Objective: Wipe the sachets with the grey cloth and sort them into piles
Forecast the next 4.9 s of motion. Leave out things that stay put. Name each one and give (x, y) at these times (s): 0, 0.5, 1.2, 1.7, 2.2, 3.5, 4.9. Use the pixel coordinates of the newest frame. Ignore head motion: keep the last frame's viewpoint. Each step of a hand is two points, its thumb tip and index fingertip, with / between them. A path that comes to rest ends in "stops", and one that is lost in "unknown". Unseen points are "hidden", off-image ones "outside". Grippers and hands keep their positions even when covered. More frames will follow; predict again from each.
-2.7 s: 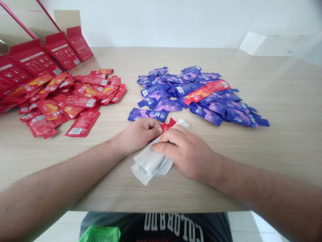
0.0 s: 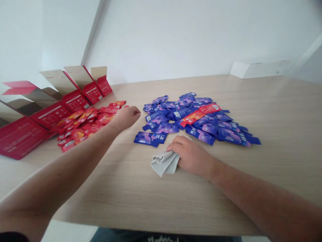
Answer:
grey cloth: (165, 163) (166, 162) (166, 162) (163, 172) (169, 162) (181, 140) (159, 176)
red sachet: (191, 118) (194, 117) (185, 114) (154, 138) (157, 168) (160, 163) (156, 162)
left hand: (139, 115)/(139, 115) (188, 127)/(185, 119) (174, 113)/(174, 114) (150, 121)/(156, 118) (168, 143)/(172, 138) (162, 155)/(156, 158) (163, 155)/(159, 161)
right hand: (175, 156)/(167, 152) (175, 156)/(169, 152) (174, 156)/(169, 152) (171, 166)/(165, 164) (168, 168)/(165, 163) (175, 140)/(173, 135) (164, 171)/(157, 170)

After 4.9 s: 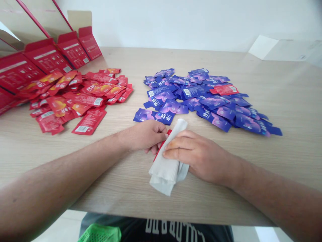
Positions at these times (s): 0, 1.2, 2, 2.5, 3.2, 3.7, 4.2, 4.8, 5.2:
grey cloth: (169, 163) (168, 156) (174, 152) (174, 155) (168, 166) (174, 165) (164, 166) (164, 165) (167, 161)
red sachet: (162, 145) (169, 133) (161, 150) (160, 152) (166, 143) (166, 143) (165, 141) (164, 139) (165, 137)
left hand: (172, 138)/(166, 144) (171, 138)/(166, 144) (173, 140)/(167, 145) (172, 142)/(166, 146) (170, 139)/(166, 142) (170, 134)/(165, 138) (170, 134)/(165, 138) (172, 136)/(167, 140) (172, 137)/(167, 142)
right hand: (176, 158)/(165, 155) (174, 157)/(163, 153) (181, 148)/(171, 146) (181, 147)/(169, 145) (178, 158)/(169, 155) (177, 160)/(172, 158) (174, 158)/(167, 155) (174, 158)/(166, 154) (176, 155)/(168, 151)

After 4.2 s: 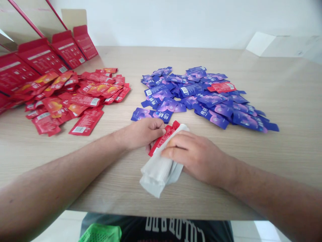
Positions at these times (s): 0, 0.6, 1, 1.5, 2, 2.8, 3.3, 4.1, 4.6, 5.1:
grey cloth: (162, 165) (162, 163) (165, 159) (175, 146) (175, 141) (170, 148) (163, 155) (171, 163) (173, 150) (161, 175)
red sachet: (163, 140) (162, 138) (163, 136) (162, 151) (163, 149) (162, 149) (171, 129) (163, 140) (159, 147) (163, 142)
left hand: (168, 133)/(163, 137) (170, 135)/(165, 139) (170, 136)/(165, 140) (172, 138)/(165, 143) (170, 137)/(165, 140) (170, 139)/(166, 141) (168, 135)/(164, 138) (168, 131)/(161, 135) (169, 136)/(164, 140) (170, 134)/(164, 138)
right hand: (172, 156)/(165, 153) (171, 156)/(164, 153) (173, 153)/(166, 150) (182, 141)/(172, 140) (180, 141)/(172, 139) (176, 139)/(170, 137) (169, 151)/(162, 147) (174, 155)/(168, 155) (178, 142)/(171, 140) (166, 168)/(161, 167)

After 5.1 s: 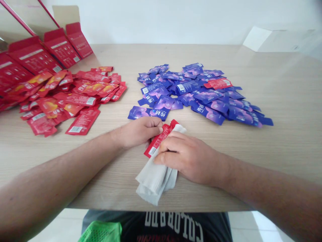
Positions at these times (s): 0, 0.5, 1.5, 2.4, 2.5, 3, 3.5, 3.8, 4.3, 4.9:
grey cloth: (157, 171) (181, 121) (184, 117) (166, 149) (166, 142) (159, 164) (161, 148) (160, 148) (158, 149) (171, 164)
red sachet: (159, 140) (151, 127) (157, 146) (168, 125) (166, 124) (160, 137) (168, 123) (167, 123) (167, 123) (162, 135)
left hand: (166, 131)/(161, 135) (151, 117)/(145, 122) (158, 148)/(153, 137) (166, 131)/(162, 136) (167, 132)/(162, 136) (167, 131)/(162, 136) (166, 130)/(161, 135) (165, 131)/(161, 134) (163, 130)/(161, 134) (163, 126)/(161, 132)
right hand: (163, 165)/(158, 164) (191, 116)/(184, 111) (193, 115)/(186, 112) (171, 145)/(165, 142) (172, 142)/(166, 138) (165, 158)/(157, 156) (166, 148)/(158, 144) (165, 149)/(157, 144) (165, 147)/(157, 140) (173, 157)/(171, 157)

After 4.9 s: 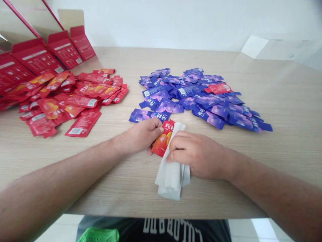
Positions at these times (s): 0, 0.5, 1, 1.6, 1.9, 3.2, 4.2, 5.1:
grey cloth: (172, 168) (177, 149) (171, 165) (161, 162) (166, 152) (174, 146) stops
red sachet: (163, 138) (163, 135) (163, 133) (167, 132) (167, 172) (136, 109) hidden hidden
red sachet: (218, 89) (218, 89) (218, 89) (218, 89) (218, 89) (218, 89) (218, 89) (231, 86)
left hand: (165, 129)/(162, 135) (165, 127)/(161, 132) (166, 126)/(163, 132) (169, 135)/(164, 139) (170, 142)/(168, 146) (131, 102)/(128, 105) (108, 81)/(105, 85) (221, 89)/(215, 80)
right hand: (174, 161)/(172, 161) (178, 147)/(175, 147) (175, 153)/(171, 152) (172, 151)/(165, 147) (176, 142)/(169, 138) (183, 139)/(174, 136) (181, 138)/(173, 133) (182, 138)/(177, 133)

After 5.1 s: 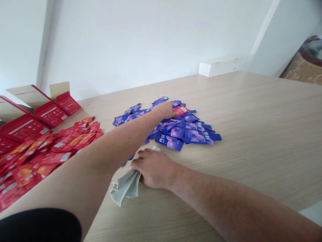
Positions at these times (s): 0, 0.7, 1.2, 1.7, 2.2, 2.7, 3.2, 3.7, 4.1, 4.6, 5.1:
grey cloth: (126, 186) (126, 187) (130, 165) (146, 141) (131, 169) (118, 197) (117, 209) (119, 199) (117, 209) (125, 189) (124, 195)
red sachet: (181, 112) (180, 105) (158, 137) (124, 185) (124, 201) (127, 168) (123, 181) (127, 167) (124, 179) (120, 196) (117, 196)
left hand: (176, 115)/(171, 108) (175, 103)/(174, 105) unknown
right hand: (137, 175)/(133, 171) (137, 174)/(134, 171) (141, 160)/(136, 158) (143, 145)/(141, 140) (141, 167)/(133, 166) (125, 190)/(121, 189) (120, 203)/(118, 203) (122, 196)/(119, 196) (121, 196)/(117, 196) (127, 187)/(122, 188) (128, 188)/(122, 189)

